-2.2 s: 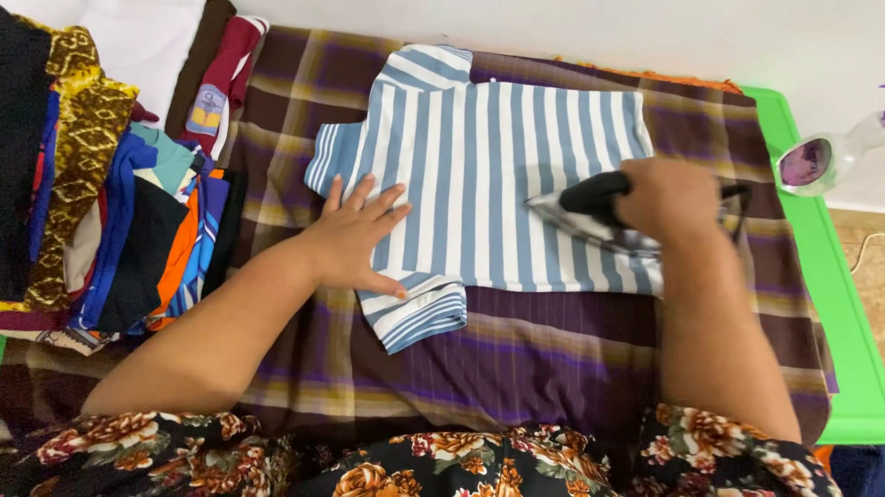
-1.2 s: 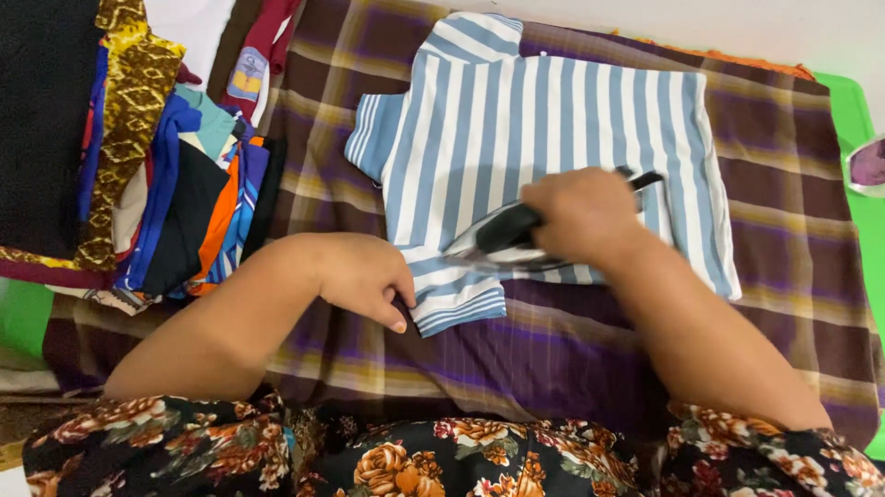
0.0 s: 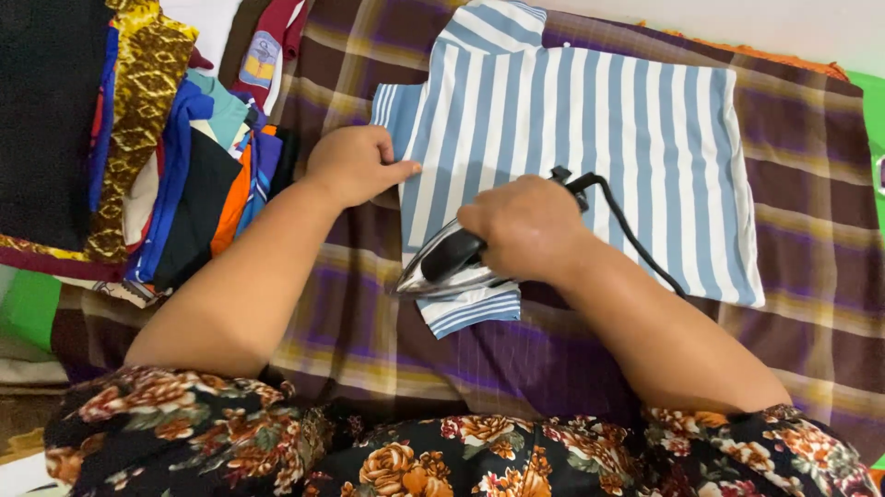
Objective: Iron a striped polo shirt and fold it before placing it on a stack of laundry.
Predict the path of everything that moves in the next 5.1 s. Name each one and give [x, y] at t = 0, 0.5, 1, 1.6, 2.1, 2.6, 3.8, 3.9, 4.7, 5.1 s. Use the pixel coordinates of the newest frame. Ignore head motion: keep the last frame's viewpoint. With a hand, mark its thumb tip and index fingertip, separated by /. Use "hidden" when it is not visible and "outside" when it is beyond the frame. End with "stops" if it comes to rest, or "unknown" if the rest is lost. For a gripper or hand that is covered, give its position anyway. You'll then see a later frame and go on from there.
black and silver clothes iron: [467, 257] [461, 256] [482, 251] [475, 254] [546, 187] [684, 179] [739, 142] [755, 128] [742, 127] [752, 219]
left hand: [415, 165]/[384, 163] [415, 169]/[384, 168] [413, 165]/[385, 169] [405, 158]/[383, 157] [388, 143]/[369, 141] [394, 141]/[382, 122] [500, 145]/[490, 99] stops
right hand: [497, 240]/[486, 228] [496, 235]/[487, 224] [513, 237]/[504, 230] [504, 242]/[494, 230] [562, 173]/[557, 160] [698, 164]/[700, 149] [777, 108]/[794, 98] [801, 99]/[835, 82] [779, 101]/[801, 89] [796, 184]/[824, 162]

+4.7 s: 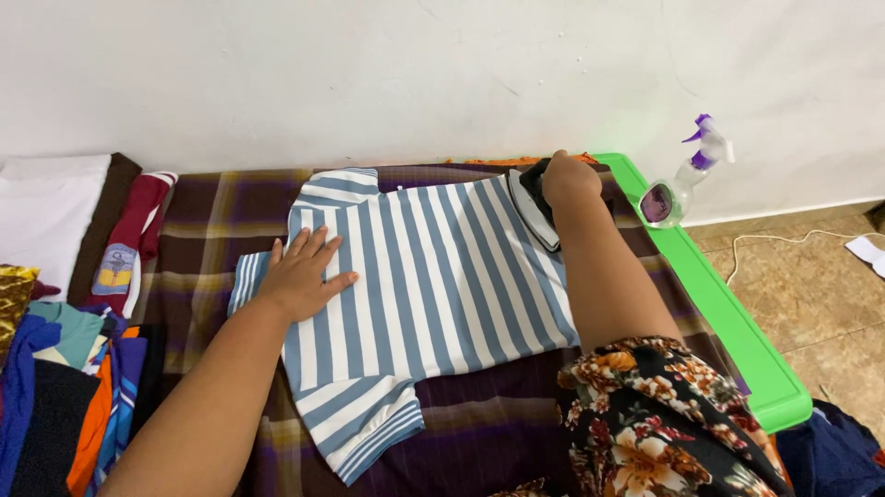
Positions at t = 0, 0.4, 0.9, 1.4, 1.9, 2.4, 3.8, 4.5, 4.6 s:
black and silver clothes iron: [542, 200] [577, 267] [541, 193] [611, 287] [461, 244] [458, 207] [474, 214] [456, 226] [472, 238]
left hand: [356, 274]/[338, 239] [354, 274]/[336, 238] [355, 274]/[337, 238] [353, 270]/[335, 234] [345, 263]/[331, 231] [332, 257]/[315, 226] [265, 250]/[257, 255] stops
right hand: [555, 178]/[565, 166] [589, 233]/[600, 212] [558, 167]/[569, 157] [633, 252]/[641, 242] [482, 223]/[470, 213] [463, 192]/[457, 182] [479, 194]/[471, 181] [465, 211]/[461, 201] [478, 221]/[471, 211]

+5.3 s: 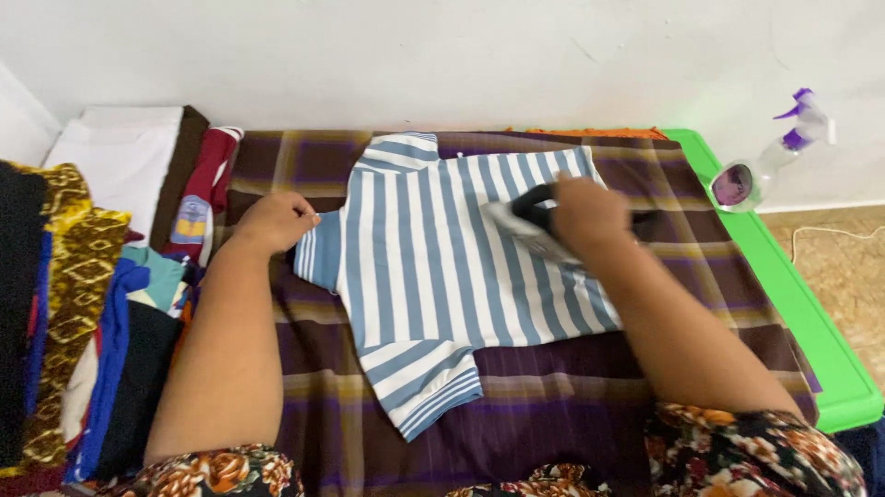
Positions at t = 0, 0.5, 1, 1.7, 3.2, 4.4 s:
black and silver clothes iron: [546, 225] [553, 211] [616, 195] [641, 226] [513, 301] [573, 295]
left hand: [317, 220]/[308, 219] [429, 242]/[419, 205] [434, 241]/[418, 204] [433, 242]/[417, 206] [418, 235]/[408, 205] [419, 235]/[408, 204]
right hand: [565, 190]/[567, 191] [576, 181]/[578, 174] [636, 162]/[649, 151] [658, 218]/[653, 198] [532, 282]/[522, 267] [588, 284]/[589, 271]

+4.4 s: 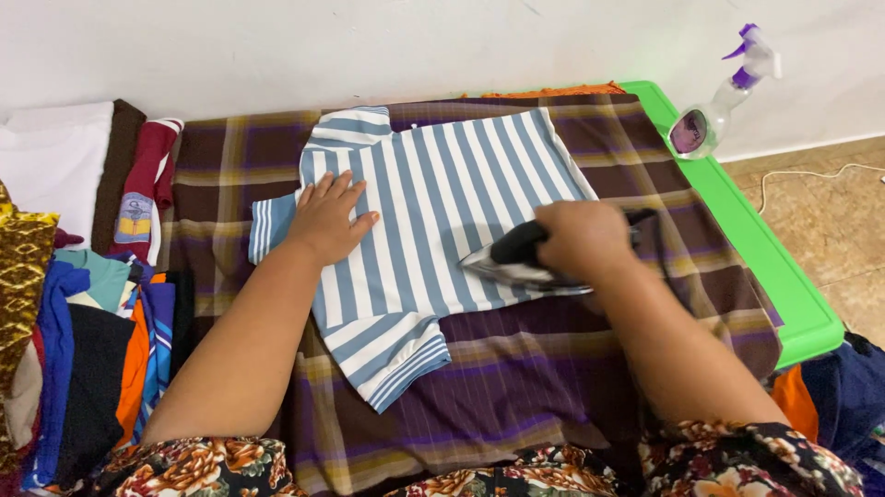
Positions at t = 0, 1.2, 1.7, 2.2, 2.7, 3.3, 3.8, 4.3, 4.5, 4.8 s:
black and silver clothes iron: [532, 258] [558, 181] [458, 173] [473, 148] [419, 149] [357, 166] [462, 175] [398, 204] [458, 213] [388, 241]
left hand: [376, 214]/[364, 183] [370, 208]/[356, 178] [325, 193]/[308, 173] [304, 200]/[291, 202] [291, 198]/[281, 208] [283, 204]/[276, 205] [282, 200]/[268, 206] [277, 196]/[265, 214] [283, 217]/[265, 216] [277, 218]/[264, 215]
right hand: [545, 246]/[546, 233] [575, 155]/[579, 148] [470, 150]/[469, 139] [482, 129]/[474, 118] [431, 125]/[428, 112] [375, 143]/[368, 128] [468, 155]/[463, 146] [409, 182]/[405, 173] [470, 192]/[465, 182] [402, 221]/[400, 209]

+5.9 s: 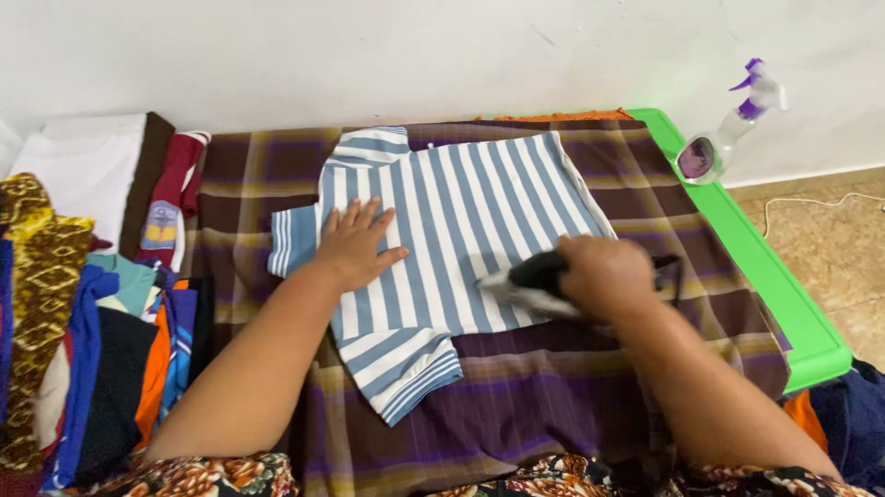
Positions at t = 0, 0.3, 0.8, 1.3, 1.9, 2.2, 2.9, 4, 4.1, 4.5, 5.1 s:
black and silver clothes iron: [550, 286] [608, 221] [580, 160] [636, 234] [520, 181] [562, 156] [617, 245] [552, 260] [509, 278] [540, 250] [527, 270]
right hand: [570, 266]/[569, 255] [618, 196]/[630, 186] [597, 131]/[616, 115] [662, 196]/[674, 188] [534, 150]/[537, 141] [575, 126]/[589, 119] [645, 207]/[659, 195] [563, 251]/[559, 237] [524, 267]/[517, 253] [552, 246]/[546, 232] [547, 258]/[544, 244]

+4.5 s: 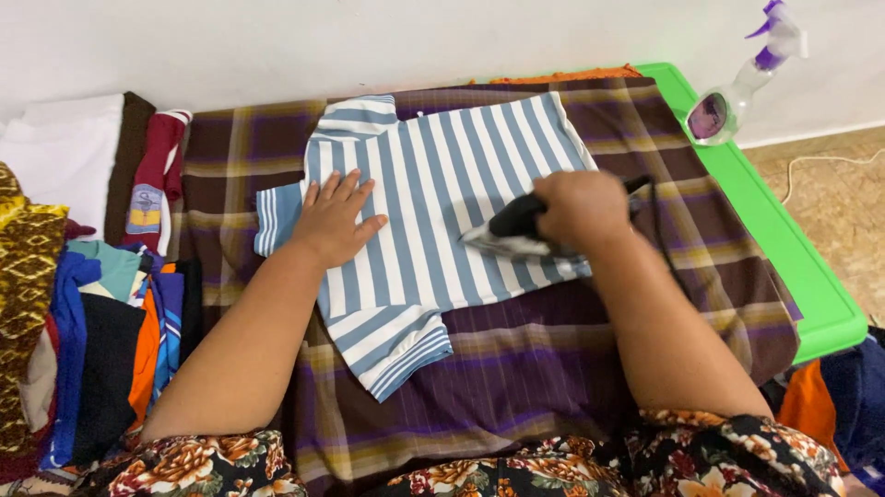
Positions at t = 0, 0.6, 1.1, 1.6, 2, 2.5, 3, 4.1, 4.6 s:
black and silver clothes iron: [531, 226] [517, 247] [484, 289] [510, 250] [544, 223] [473, 274] [445, 234] [425, 158] [400, 166]
left hand: [384, 216]/[372, 182] [385, 219]/[371, 183] [387, 217]/[374, 180] [385, 218]/[370, 181] [386, 217]/[372, 179] [366, 205]/[359, 176] [307, 190]/[286, 175] [293, 193]/[277, 195] [288, 195]/[276, 195]
right hand: [543, 221]/[538, 207] [538, 235]/[535, 220] [510, 265]/[504, 251] [526, 242]/[521, 224] [559, 211]/[558, 196] [492, 255]/[487, 240] [459, 220]/[451, 209] [439, 135]/[427, 127] [406, 147]/[396, 129]

